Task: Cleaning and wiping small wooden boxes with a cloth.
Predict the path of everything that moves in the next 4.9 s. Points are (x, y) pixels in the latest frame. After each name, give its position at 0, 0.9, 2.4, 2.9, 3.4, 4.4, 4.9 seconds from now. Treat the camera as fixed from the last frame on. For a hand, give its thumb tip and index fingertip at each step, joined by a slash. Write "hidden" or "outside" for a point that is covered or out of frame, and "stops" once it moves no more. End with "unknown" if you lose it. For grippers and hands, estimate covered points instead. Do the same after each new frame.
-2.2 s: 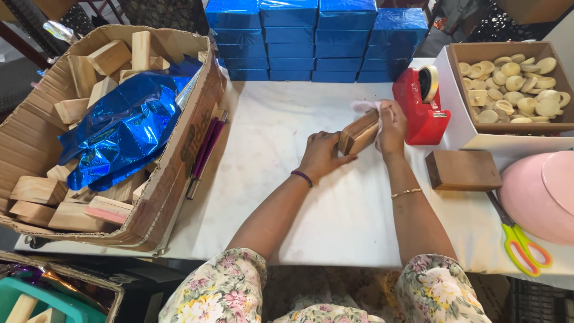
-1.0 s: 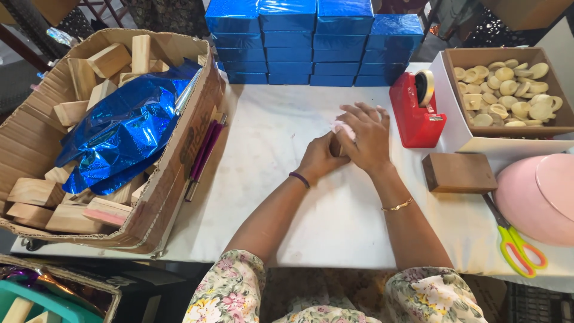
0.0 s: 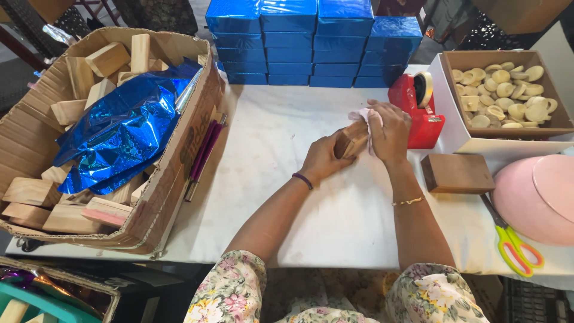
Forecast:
small wooden box base: (354, 142) (356, 139) (363, 134) (338, 143) (353, 139) (336, 148) (347, 144)
flat wooden box lid: (348, 135) (349, 132) hidden (330, 141) (348, 132) (342, 135) (340, 137)
pale pink cloth: (366, 118) (366, 120) (332, 139) (346, 130) (376, 116) (335, 135) (361, 126)
left hand: (355, 160)/(350, 135) (355, 160)/(349, 133) (340, 152)/(333, 140) (346, 157)/(333, 149) (352, 158)/(340, 142) (344, 158)/(332, 150) (350, 160)/(340, 144)
right hand: (372, 113)/(364, 110) (381, 112)/(364, 112) (323, 138)/(327, 129) (344, 126)/(347, 120) (372, 112)/(373, 108) (333, 132)/(332, 123) (358, 121)/(359, 114)

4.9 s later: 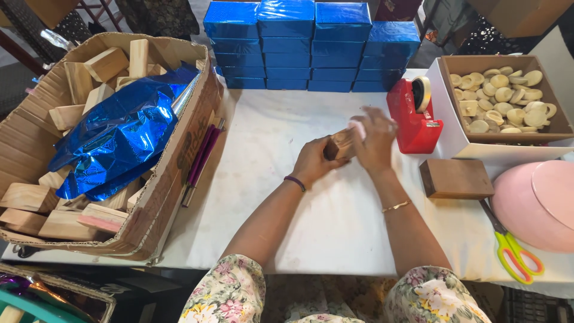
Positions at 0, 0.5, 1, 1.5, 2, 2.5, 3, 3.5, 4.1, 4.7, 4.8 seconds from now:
small wooden box base: (344, 147) (353, 143) (333, 151) (357, 152) (349, 148) (333, 142) (356, 142) (354, 144) (335, 145) (337, 143) (354, 141)
flat wooden box lid: (337, 141) (349, 135) (351, 135) (353, 134) (342, 134) hidden hidden hidden hidden hidden hidden
pale pink cloth: (358, 129) (375, 132) (339, 137) (380, 117) (365, 136) (337, 130) (330, 139) (326, 136) (342, 135) (350, 133) (349, 134)
left hand: (348, 163)/(338, 147) (349, 164)/(335, 146) (343, 157)/(337, 142) (357, 180)/(342, 119) (356, 172)/(342, 126) (347, 160)/(327, 120) (343, 162)/(329, 124) (341, 164)/(337, 136) (343, 166)/(328, 124) (344, 165)/(330, 124) (340, 165)/(324, 124)
right hand: (355, 124)/(356, 117) (383, 116)/(370, 119) (329, 141)/(332, 130) (386, 112)/(390, 107) (378, 119)/(372, 123) (337, 134)/(328, 122) (325, 145)/(322, 120) (321, 145)/(335, 109) (335, 139)/(337, 116) (346, 130)/(343, 114) (329, 138)/(323, 123)

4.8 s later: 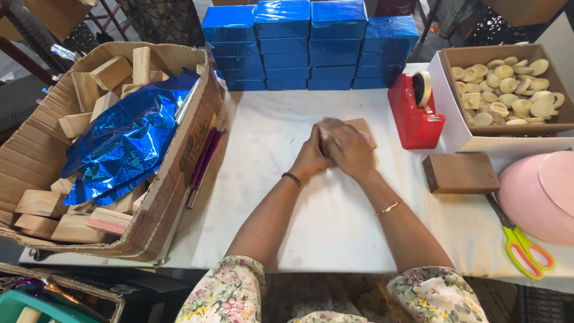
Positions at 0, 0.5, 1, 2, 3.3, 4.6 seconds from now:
small wooden box base: (355, 138) (336, 141) (344, 138) (359, 136) (339, 143) (336, 143)
pale pink cloth: (350, 131) (345, 132) (365, 125) (322, 134) (330, 133) (332, 127)
left hand: (342, 162)/(325, 122) (344, 162)/(328, 123) (345, 160)/(327, 123) (341, 160)/(336, 145) (345, 162)/(321, 122) (345, 162)/(330, 127)
right hand: (330, 136)/(323, 121) (343, 132)/(337, 116) (359, 131)/(355, 119) (322, 140)/(317, 119) (329, 138)/(327, 121) (332, 132)/(333, 115)

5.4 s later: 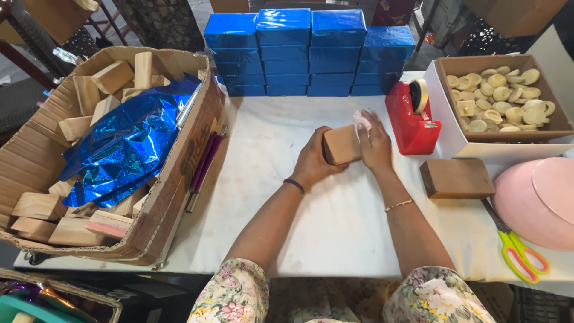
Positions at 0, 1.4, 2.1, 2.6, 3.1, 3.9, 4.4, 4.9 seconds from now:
small wooden box base: (343, 145) (352, 144) (345, 126) (353, 119) (350, 117) (324, 150) (334, 166) (332, 168)
flat wooden box lid: hidden (344, 133) (333, 126) (328, 123) (323, 110) (311, 121) (329, 124) (330, 127)
pale pink cloth: (362, 121) (372, 125) (358, 150) (357, 156) (357, 133) (379, 129) (338, 133) (331, 146)
left hand: (347, 169)/(331, 129) (345, 166)/(349, 129) (337, 146)/(327, 128) (341, 149)/(314, 120) (327, 139)/(332, 124) (309, 125)/(307, 125) (326, 130)/(327, 135) (319, 130)/(327, 135)
right hand: (357, 126)/(358, 112) (371, 118)/(362, 116) (358, 124)/(351, 107) (343, 133)/(352, 107) (329, 129)/(370, 104) (400, 107)/(406, 108) (340, 138)/(342, 126) (333, 147)/(333, 138)

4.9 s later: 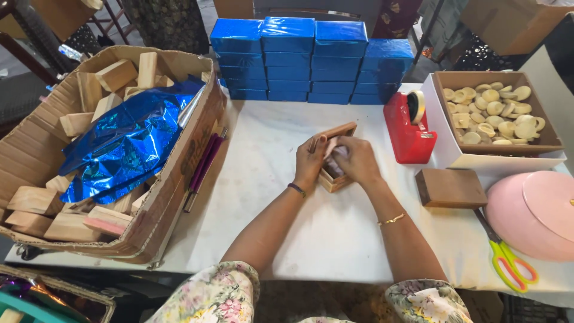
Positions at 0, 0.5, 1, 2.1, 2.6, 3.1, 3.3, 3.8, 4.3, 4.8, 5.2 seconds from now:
small wooden box base: (335, 174) (338, 176) (334, 177) (325, 170) (335, 174) (343, 173) (337, 174) (338, 171) (335, 172) (331, 176) (324, 167)
flat wooden box lid: (335, 134) (335, 132) (335, 136) (327, 130) (334, 133) (338, 133) (330, 132) (334, 133) (330, 131) (334, 136) (322, 130)
pale pink cloth: (335, 153) (338, 151) (335, 159) (329, 153) (334, 153) (352, 139) (340, 148) (345, 142) (332, 144) (337, 156) (328, 150)
left hand: (324, 136)/(330, 141) (332, 137)/(332, 141) (333, 138)/(333, 146) (320, 134)/(318, 131) (330, 138)/(332, 139) (336, 142)/(335, 147) (330, 139)/(329, 141) (327, 137)/(331, 143) (320, 133)/(327, 141) (334, 141)/(328, 139) (320, 135)/(314, 131)
right hand: (337, 153)/(337, 144) (331, 148)/(334, 137) (336, 161)/(329, 153) (328, 154)/(323, 144) (330, 156)/(326, 145) (349, 138)/(352, 128) (333, 152)/(334, 136) (348, 147)/(347, 138) (341, 153)/(335, 139) (330, 156)/(333, 147) (338, 158)/(333, 152)

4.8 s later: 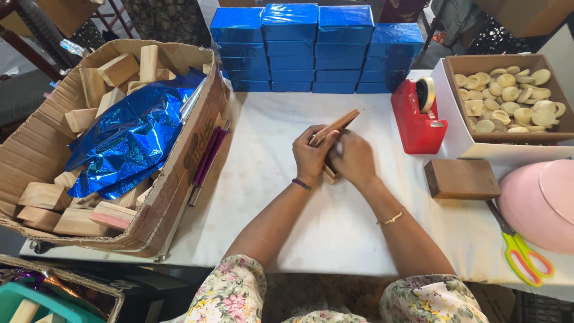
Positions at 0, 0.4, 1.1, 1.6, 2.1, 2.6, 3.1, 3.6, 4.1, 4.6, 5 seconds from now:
small wooden box base: (333, 168) (326, 159) (330, 161) (340, 163) (335, 151) (333, 157) (334, 160) (333, 158) (338, 151) (327, 154) (329, 151)
flat wooden box lid: (335, 127) (323, 121) (335, 125) (351, 134) (337, 126) (344, 130) (347, 133) (342, 132) (337, 128) (322, 124) (325, 122)
pale pink cloth: (339, 147) (330, 141) hidden hidden (334, 157) (333, 161) (332, 165) (334, 159) (336, 153) (336, 143) (347, 143)
left hand: (335, 132)/(330, 130) (321, 126)/(315, 122) (327, 138)/(318, 139) (341, 144)/(336, 134) (325, 137)/(322, 121) (334, 139)/(327, 123) (336, 142)/(328, 125) (330, 141)/(325, 128) (324, 141)/(323, 128) (316, 136)/(310, 136) (318, 133)/(315, 133)
right hand: (332, 148)/(335, 138) (340, 149)/(335, 143) (330, 148)/(336, 137) (349, 150)/(351, 145) (333, 160)/(325, 152) (342, 148)/(342, 141) (333, 154)/(331, 143) (349, 151)/(345, 145) (329, 155)/(333, 153) (344, 147)/(343, 141) (351, 144)/(348, 135)

